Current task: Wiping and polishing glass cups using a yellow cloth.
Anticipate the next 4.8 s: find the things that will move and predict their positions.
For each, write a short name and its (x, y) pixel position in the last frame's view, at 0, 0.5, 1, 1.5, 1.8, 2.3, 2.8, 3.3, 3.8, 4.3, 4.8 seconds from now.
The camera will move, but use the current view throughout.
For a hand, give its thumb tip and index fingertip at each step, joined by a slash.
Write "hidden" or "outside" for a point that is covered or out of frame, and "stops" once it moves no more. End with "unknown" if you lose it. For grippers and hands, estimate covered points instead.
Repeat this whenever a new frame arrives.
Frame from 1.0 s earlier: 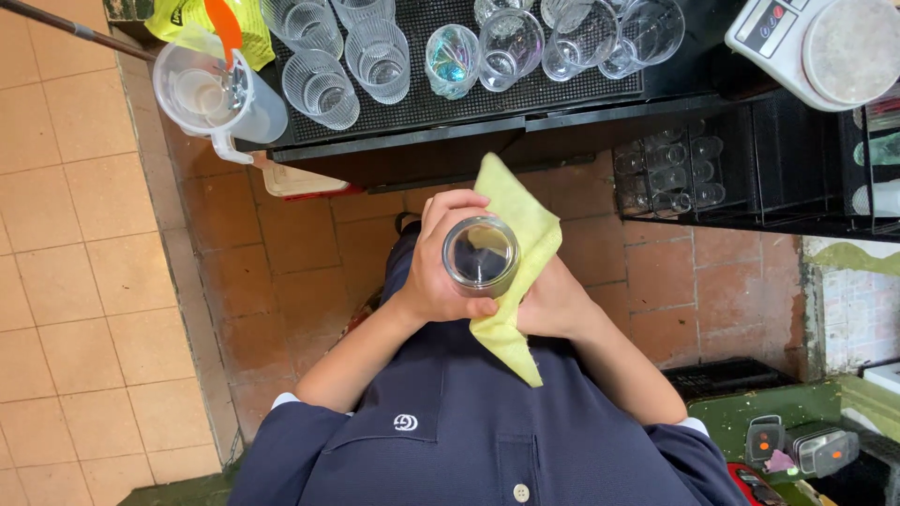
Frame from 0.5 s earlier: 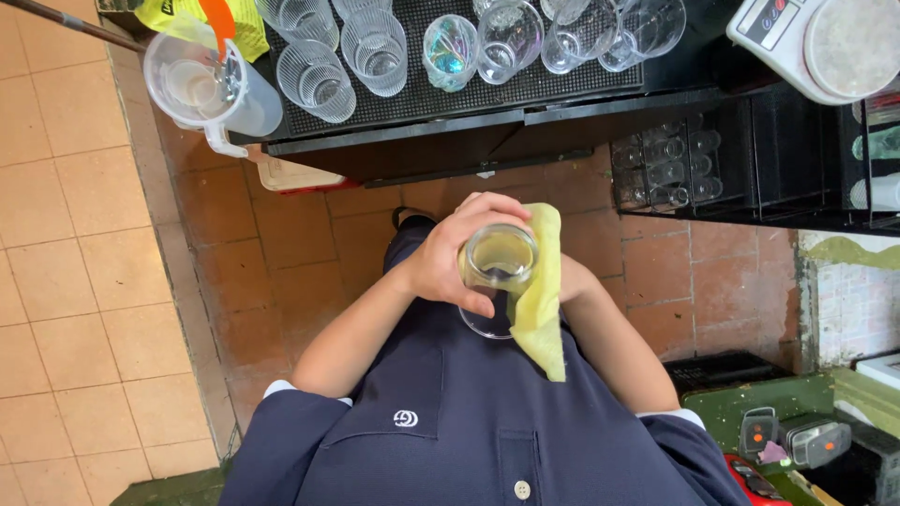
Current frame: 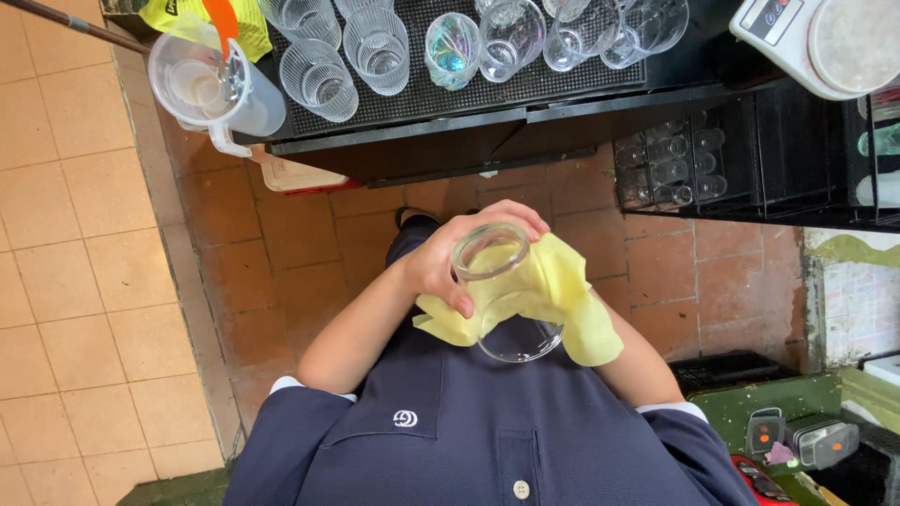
clear drinking glass: (506, 290) (511, 273) (510, 314) (499, 294) (554, 263) (506, 251) (525, 255) (508, 277) (513, 289) (523, 281) (454, 188)
yellow cloth: (548, 288) (554, 289) (555, 313) (539, 289) (588, 281) (569, 257) (550, 269) (552, 278) (550, 270) (560, 291) (560, 195)
left hand: (467, 320)/(533, 242) (519, 311)/(522, 228) (499, 328)/(530, 259) (506, 304)/(511, 239) (469, 266)/(498, 195) (487, 272)/(494, 204) (511, 285)/(490, 207) (514, 318)/(498, 217) (518, 346)/(520, 251) (510, 336)/(544, 245) (460, 235)/(465, 161)
right hand: (515, 244)/(491, 229) (510, 314)/(490, 252) (522, 321)/(489, 275) (529, 310)/(510, 234) (562, 283)/(535, 220) (557, 279)/(571, 225) (484, 304)/(495, 223) (517, 322)/(512, 233) (522, 295)/(499, 252) (542, 299)/(517, 257) (604, 183)/(566, 171)

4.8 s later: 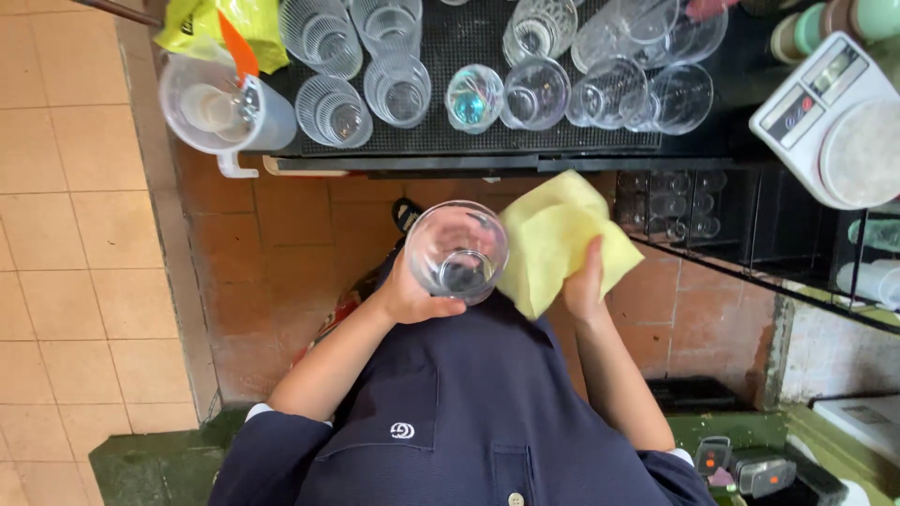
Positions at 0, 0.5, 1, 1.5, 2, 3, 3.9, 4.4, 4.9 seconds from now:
clear drinking glass: (458, 257) (465, 238) (427, 229) (421, 215) (434, 191) (486, 161) (480, 88) (522, 113) (530, 118)
yellow cloth: (557, 239) (496, 250) (466, 252) (461, 232) (478, 215) (526, 186) (568, 137) (547, 127) (572, 120)
left hand: (459, 309)/(471, 227) (462, 272)/(465, 200) (428, 264)/(434, 183) (419, 258)/(430, 194) (394, 175)/(419, 159) (469, 166)/(470, 113) (455, 130)/(444, 40) (507, 151)/(482, 43) (522, 162)/(540, 46)
right hand: (600, 237)/(567, 216) (474, 277)/(465, 248) (457, 298)/(428, 251) (456, 270)/(438, 246) (457, 231)/(451, 200) (482, 217)/(477, 188) (564, 259)/(536, 159) (556, 159)/(535, 129) (549, 138)/(548, 126)

